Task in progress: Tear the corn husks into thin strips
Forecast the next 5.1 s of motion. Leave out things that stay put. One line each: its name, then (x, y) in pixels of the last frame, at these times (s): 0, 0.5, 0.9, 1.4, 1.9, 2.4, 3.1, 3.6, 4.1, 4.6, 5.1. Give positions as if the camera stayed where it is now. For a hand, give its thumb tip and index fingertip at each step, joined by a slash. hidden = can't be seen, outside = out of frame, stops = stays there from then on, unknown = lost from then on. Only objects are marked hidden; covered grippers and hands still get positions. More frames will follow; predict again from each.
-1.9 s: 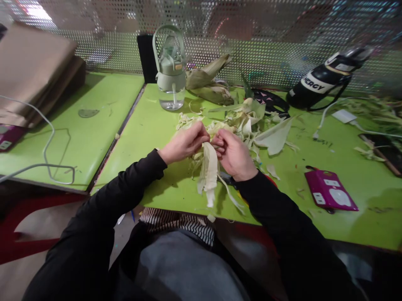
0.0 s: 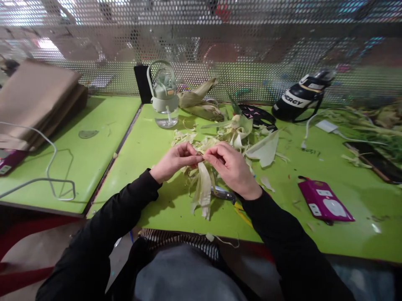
pale corn husk bundle: (203, 184) (191, 186) (193, 183) (189, 185) (187, 188) (190, 181) (187, 182) (190, 178) (174, 168) (178, 164) (182, 162)
scissors with red and yellow handles: (231, 197) (231, 197) (231, 197) (231, 197) (231, 197) (231, 197) (231, 197) (231, 197) (235, 197) (250, 205) (223, 191)
left hand: (206, 160)/(193, 156) (203, 158)/(193, 153) (201, 157)/(193, 147) (196, 153)/(191, 146) (197, 155)/(196, 152) (197, 150)/(192, 144) (189, 145)/(188, 138) (202, 154)/(199, 157) (183, 134)/(195, 146) (190, 140)/(186, 142) (194, 142)/(187, 144)
right hand: (204, 154)/(206, 158) (202, 160)/(203, 157) (201, 157)/(203, 159) (201, 157)/(201, 160) (199, 155)/(200, 156) (203, 154)/(205, 157) (199, 159)/(201, 163) (212, 154)/(210, 152) (249, 202)/(243, 197) (249, 216)/(245, 204) (227, 194)/(215, 201)

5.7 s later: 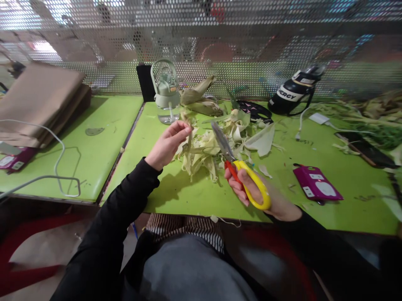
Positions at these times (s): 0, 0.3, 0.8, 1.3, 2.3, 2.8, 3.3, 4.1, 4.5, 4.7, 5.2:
pale corn husk bundle: (188, 147) (192, 147) (202, 124) (206, 121) (215, 132) (214, 131) (214, 131) (215, 135) (216, 136) (214, 137) (215, 134)
scissors with red and yellow handles: (234, 164) (237, 164) (232, 163) (249, 165) stops
left hand: (191, 128)/(187, 130) (183, 123)/(184, 121) (174, 119)/(177, 118) (184, 120)/(183, 113) (208, 147)/(203, 143) (209, 147)/(205, 147) (210, 145)/(203, 150) (204, 138)/(196, 145) (211, 149)/(201, 146) (204, 141)/(199, 143) (206, 146)/(205, 149)
right hand: (234, 167)/(227, 178) (233, 163)/(228, 174) (232, 161)/(234, 156) (194, 146)/(185, 144) (208, 138)/(212, 147) (207, 139)/(208, 144) (208, 139)/(210, 147) (209, 137)/(210, 144) (209, 138)/(208, 144) (212, 135)/(213, 141) (209, 138)/(211, 139)

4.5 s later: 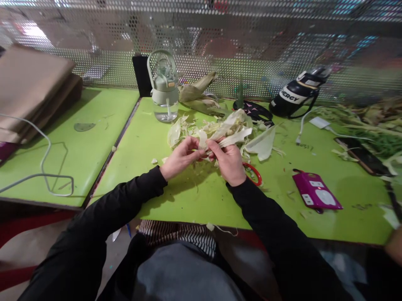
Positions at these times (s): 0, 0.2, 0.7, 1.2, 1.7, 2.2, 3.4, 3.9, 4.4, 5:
pale corn husk bundle: (215, 137) (213, 139) (214, 135) (214, 141) (209, 138) (206, 142) (206, 142) (204, 147) (205, 141) (203, 147)
left hand: (209, 152)/(199, 147) (202, 142)/(196, 144) (204, 148)/(203, 150) (200, 146)/(200, 153) (197, 145)/(200, 150) (198, 143)/(199, 142) (201, 145)/(192, 143) (200, 145)/(197, 142) (195, 142)/(193, 139) (195, 141)/(193, 136)
right hand: (208, 140)/(207, 145) (211, 137)/(212, 143) (208, 140)/(210, 141) (203, 143)/(204, 145) (204, 142)/(208, 147) (205, 142)/(210, 141) (201, 144)/(208, 142) (204, 149)/(199, 148) (237, 132)/(228, 135) (217, 137)/(214, 138)

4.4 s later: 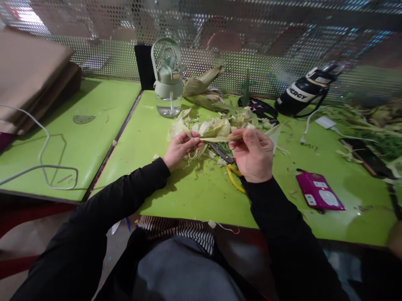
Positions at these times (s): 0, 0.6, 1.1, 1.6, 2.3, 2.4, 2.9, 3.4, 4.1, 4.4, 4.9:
pale corn husk bundle: (210, 138) (207, 143) (202, 148) (219, 158) (232, 151) (232, 145) (221, 137) (214, 126) (184, 122) (192, 121) (208, 123)
scissors with red and yellow handles: (232, 162) (232, 162) (232, 162) (232, 162) (232, 162) (232, 162) (237, 163) (279, 169) (220, 151) (216, 160) (213, 168)
left hand: (199, 138)/(197, 136) (199, 137)/(197, 132) (208, 150)/(203, 146) (209, 167)/(209, 163) (229, 155)/(232, 162) (225, 148)/(229, 162) (222, 141)/(228, 155) (225, 134)/(225, 140) (193, 112)/(198, 123) (203, 115)/(208, 124) (211, 137)/(216, 134)
right hand: (246, 129)/(235, 132) (223, 133)/(220, 134) (202, 145)/(198, 160) (230, 134)/(223, 151) (254, 120)/(232, 140) (257, 127)/(243, 138) (245, 174)/(253, 171) (262, 179)/(264, 173) (199, 155)/(208, 153) (197, 162)/(208, 160) (192, 168)/(204, 167)

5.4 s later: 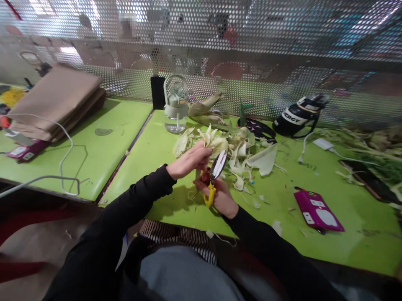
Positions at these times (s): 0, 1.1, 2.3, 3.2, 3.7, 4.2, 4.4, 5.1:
pale corn husk bundle: (210, 140) (206, 142) (207, 148) (202, 145) (215, 142) (223, 148) (219, 149) (214, 159)
scissors with red and yellow handles: (211, 181) (249, 171) (249, 173) (235, 174) (251, 178) stops
left hand: (214, 151)/(203, 154) (212, 142)/(207, 164) (221, 150)/(222, 162) (205, 143)/(214, 134) (212, 157)/(213, 161) (212, 164)/(213, 170) (212, 164)/(215, 168) (208, 158)/(209, 156)
right hand: (192, 180)/(202, 180) (233, 180)/(245, 173) (235, 179)/(255, 181) (235, 169)/(238, 165) (205, 158)/(209, 166) (217, 152)/(221, 161) (221, 151)/(222, 159) (218, 156)/(218, 161)

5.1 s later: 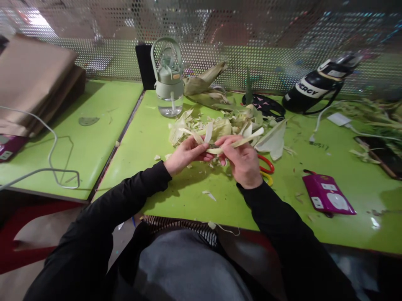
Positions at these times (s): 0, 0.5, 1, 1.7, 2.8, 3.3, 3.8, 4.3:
pale corn husk bundle: (217, 145) (215, 145) (215, 138) (203, 142) (200, 137) (201, 145) (205, 157) (223, 155)
left hand: (209, 144)/(210, 142) (211, 157)/(210, 155) (214, 155)/(210, 147) (207, 146)/(206, 144) (203, 137)/(205, 139) (200, 137)/(203, 137) (209, 147)/(212, 149) (210, 150)/(215, 148)
right hand: (222, 143)/(221, 147) (207, 150)/(203, 148) (221, 136)/(218, 141) (217, 142)/(217, 157) (198, 168)/(202, 171) (208, 154)/(211, 156) (214, 153)/(209, 149) (216, 151)/(217, 152)

